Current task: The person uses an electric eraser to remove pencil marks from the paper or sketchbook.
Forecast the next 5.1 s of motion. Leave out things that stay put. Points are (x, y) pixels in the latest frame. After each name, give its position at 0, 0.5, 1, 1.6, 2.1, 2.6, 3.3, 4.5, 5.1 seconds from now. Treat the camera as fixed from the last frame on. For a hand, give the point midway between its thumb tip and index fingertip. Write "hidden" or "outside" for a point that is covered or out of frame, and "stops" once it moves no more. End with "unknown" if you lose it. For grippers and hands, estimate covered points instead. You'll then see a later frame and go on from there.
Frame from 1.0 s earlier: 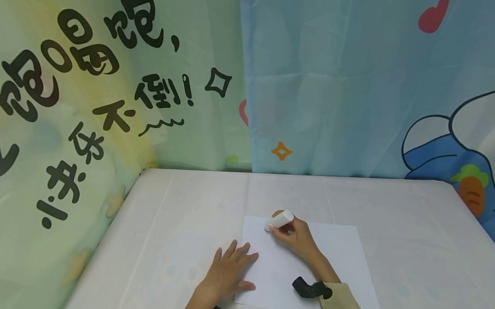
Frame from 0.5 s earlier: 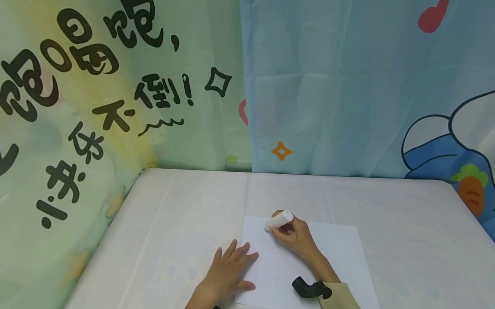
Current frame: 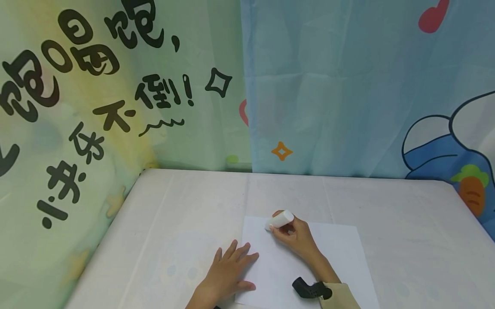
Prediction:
white electric eraser: (281, 221) (281, 221) (281, 220) (289, 215) (294, 211) (294, 211) (292, 213) (295, 211) (317, 207)
right hand: (288, 219) (288, 219) (288, 218) (295, 215) (301, 213) (301, 213) (300, 214) (303, 213) (322, 203)

